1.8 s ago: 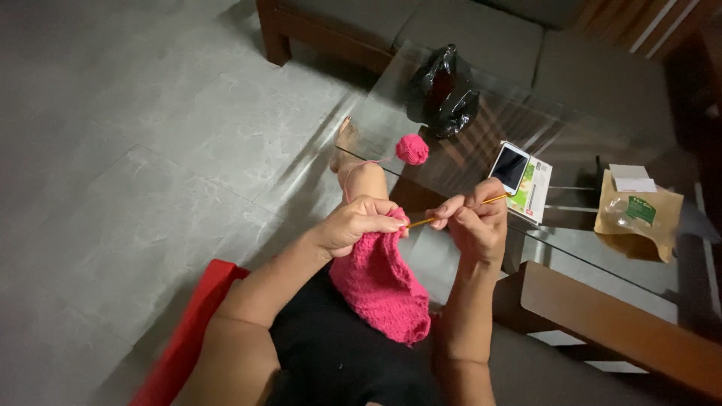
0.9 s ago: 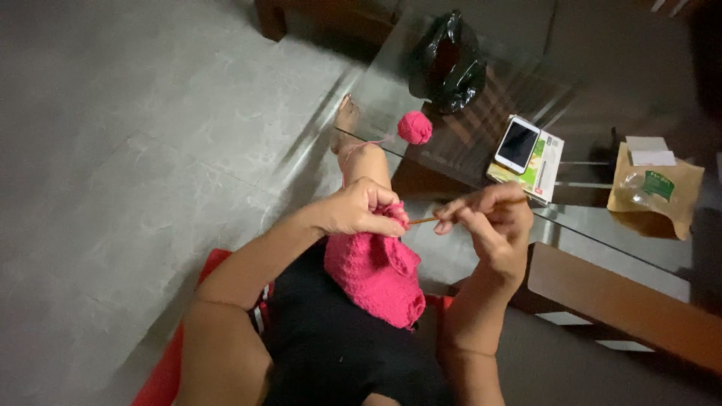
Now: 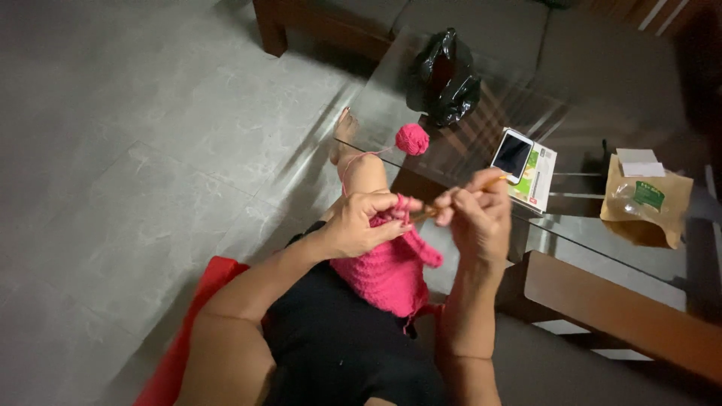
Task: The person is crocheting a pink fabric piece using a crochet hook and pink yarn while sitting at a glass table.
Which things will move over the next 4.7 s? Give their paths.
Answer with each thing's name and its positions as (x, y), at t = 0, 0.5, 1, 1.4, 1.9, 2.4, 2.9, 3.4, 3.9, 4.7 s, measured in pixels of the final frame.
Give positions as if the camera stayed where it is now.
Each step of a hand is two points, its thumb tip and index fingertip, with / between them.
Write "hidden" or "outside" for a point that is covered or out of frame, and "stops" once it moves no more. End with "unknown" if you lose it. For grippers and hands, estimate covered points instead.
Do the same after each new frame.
pink crocheted fabric piece: (386, 268) (385, 243) (372, 234) (399, 235) (386, 248) (380, 242) (358, 243) (371, 253) (352, 244) (360, 249)
orange-gold crochet hook: (456, 201) (447, 194) (436, 176) (470, 182) (463, 187) (447, 199) (419, 214) (449, 210) (450, 195) (445, 234)
left hand: (412, 227)/(413, 217) (408, 191)/(399, 156) (388, 182)/(392, 169) (361, 186)/(343, 215) (357, 191)/(356, 212) (401, 205)/(374, 137) (393, 209)/(371, 132) (414, 218)/(415, 144) (396, 226)/(389, 209) (402, 205)/(401, 148)
right hand: (456, 193)/(474, 189) (432, 187)/(437, 192) (441, 166)/(438, 173) (478, 170)/(478, 178) (470, 176)/(473, 178) (459, 188)/(460, 195) (402, 197)/(405, 201) (453, 216)/(464, 217) (453, 188)/(456, 190) (435, 229)/(437, 240)

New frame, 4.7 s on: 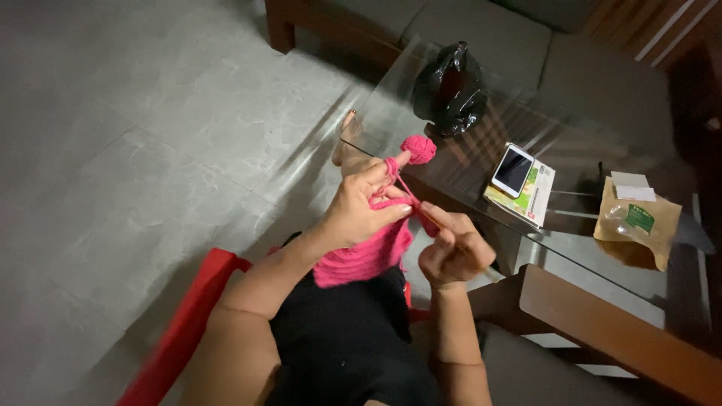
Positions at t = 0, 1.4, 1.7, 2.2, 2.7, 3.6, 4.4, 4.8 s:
orange-gold crochet hook: (453, 238) (448, 226) (460, 204) (449, 208) (451, 213) (456, 232) (463, 210) (457, 206)
left hand: (411, 207)/(414, 150) (388, 200)/(414, 164) (403, 210)/(429, 178) (424, 202)/(412, 125) (418, 207)/(399, 134) (398, 216)/(407, 150) (408, 229)/(428, 184) (393, 219)/(398, 169)
right hand: (445, 232)/(445, 243) (431, 223)/(437, 231) (467, 197)/(473, 197) (452, 198)/(462, 208) (452, 208)/(456, 217) (451, 228)/(446, 238) (458, 207)/(465, 208) (469, 197)/(474, 202)

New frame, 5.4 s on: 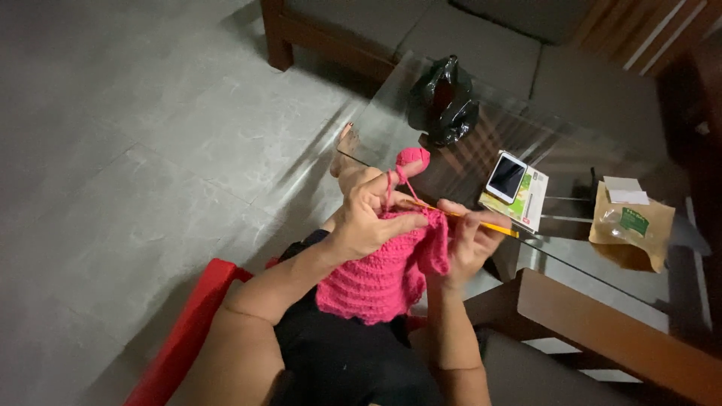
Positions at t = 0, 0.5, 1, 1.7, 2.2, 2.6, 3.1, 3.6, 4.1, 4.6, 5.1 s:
pink crocheted fabric piece: (376, 271) (366, 267) (354, 260) (356, 266) (365, 275) (382, 259) (415, 272) (405, 270) (388, 275) (384, 282) (377, 278)
orange-gold crochet hook: (460, 218) (426, 221) (457, 242) (449, 259) (459, 224) (443, 206) (477, 226) (449, 212) (458, 240) (430, 238) (458, 237)
left hand: (428, 228)/(422, 163) (413, 215)/(406, 153) (401, 218)/(407, 153) (393, 222)/(416, 187) (402, 246)/(419, 226) (415, 238)/(425, 193) (375, 214)/(371, 216) (414, 253)/(389, 133) (431, 226)/(387, 139) (414, 233)/(397, 149) (394, 255)/(404, 146)
right hand: (473, 212)/(479, 220) (423, 225)/(431, 230) (449, 233)/(454, 252) (431, 249)/(436, 266) (461, 218)/(471, 217) (449, 197)/(453, 200) (494, 207)/(489, 210) (458, 199)/(460, 202) (456, 229)/(459, 247) (426, 250)/(435, 252) (465, 239)/(472, 244)

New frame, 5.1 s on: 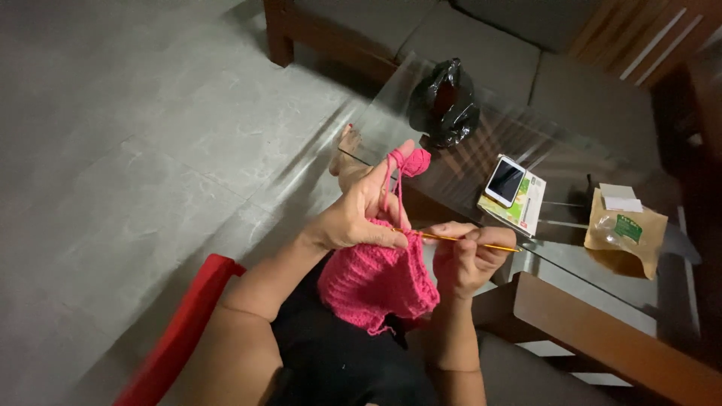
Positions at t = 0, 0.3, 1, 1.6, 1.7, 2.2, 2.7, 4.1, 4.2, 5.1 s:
pink crocheted fabric piece: (378, 280) (377, 280) (374, 280) (379, 281) (384, 275) (378, 243) (392, 251) (391, 261) (390, 267) (372, 275)
orange-gold crochet hook: (460, 240) (467, 245) (473, 249) (481, 254) (485, 249) (454, 211) (461, 220) (445, 223) (443, 232) (454, 241)
left hand: (396, 257)/(408, 148) (386, 255)/(410, 152) (402, 257)/(424, 171) (413, 248)/(409, 150) (420, 247)/(406, 160) (434, 211)/(379, 158) (380, 183)/(387, 183) (426, 218)/(406, 176) (421, 212)/(394, 149) (402, 221)/(407, 162)
right hand: (468, 243)/(473, 247) (475, 245)/(479, 249) (484, 252)/(487, 253) (490, 259)/(496, 262) (500, 251)/(504, 254) (467, 206)/(469, 208) (470, 211)/(475, 217) (437, 218)/(449, 227) (428, 220)/(435, 236) (453, 240)/(455, 252)

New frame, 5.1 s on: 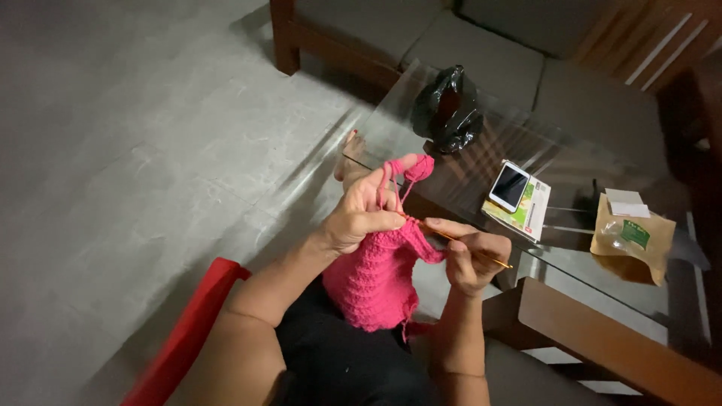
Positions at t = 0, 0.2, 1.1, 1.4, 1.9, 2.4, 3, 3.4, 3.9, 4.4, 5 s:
pink crocheted fabric piece: (375, 276) (373, 277) (375, 281) (364, 284) (372, 283) (381, 255) (410, 271) (406, 266) (389, 269) (392, 267) (378, 256)
orange-gold crochet hook: (457, 242) (460, 245) (481, 256) (483, 246) (462, 226) (443, 209) (452, 221) (455, 222) (462, 221) (474, 243) (468, 212)
left hand: (404, 222)/(410, 164) (401, 224)/(410, 168) (405, 228)/(428, 192) (415, 250)/(437, 198) (434, 241)/(429, 214) (421, 224)/(408, 154) (405, 250)/(421, 172) (372, 197)/(343, 208) (410, 251)/(417, 180) (438, 237)/(439, 174) (419, 242)/(430, 182)
right hand: (455, 240)/(457, 253) (457, 245)/(455, 257) (491, 255)/(499, 266) (489, 241)/(499, 250) (473, 220)/(485, 218) (445, 200)/(447, 207) (454, 212)/(457, 211) (455, 214)/(460, 214) (466, 212)/(469, 213) (472, 262)/(485, 233) (482, 200)/(482, 207)

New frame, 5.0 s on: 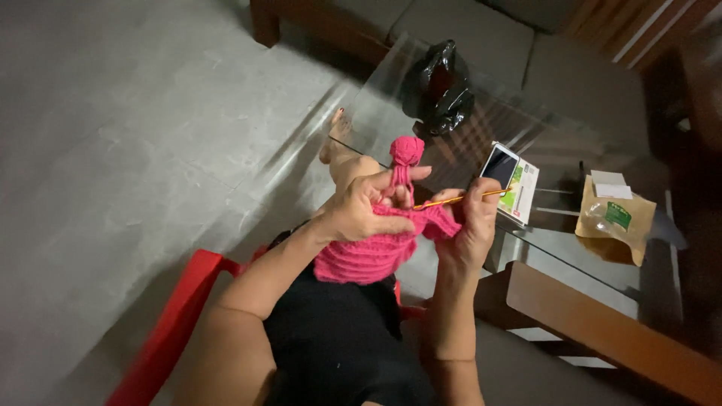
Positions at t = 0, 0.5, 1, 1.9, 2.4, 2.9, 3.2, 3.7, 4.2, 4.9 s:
pink crocheted fabric piece: (370, 246) (365, 247) (359, 250) (365, 254) (362, 247) (348, 259) (364, 245) (384, 233) (386, 260) (384, 255)
orange-gold crochet hook: (463, 198) (465, 211) (463, 215) (466, 228) (426, 220) (458, 253) (464, 226) (444, 210) (441, 203) (427, 206)
left hand: (414, 232)/(425, 168) (399, 234)/(419, 171) (389, 228)/(410, 191) (398, 221)/(415, 179) (414, 208)/(411, 143) (398, 213)/(408, 141) (397, 221)/(421, 169) (414, 216)/(412, 192) (389, 172)/(398, 145) (431, 218)/(423, 187)
right hand: (478, 187)/(477, 193) (472, 203)/(478, 205) (472, 207)/(477, 209) (458, 218)/(459, 229) (417, 231)/(426, 240) (449, 249)/(451, 259) (469, 223)/(477, 224) (443, 201)/(448, 208) (446, 191)/(447, 194) (442, 197)/(431, 206)

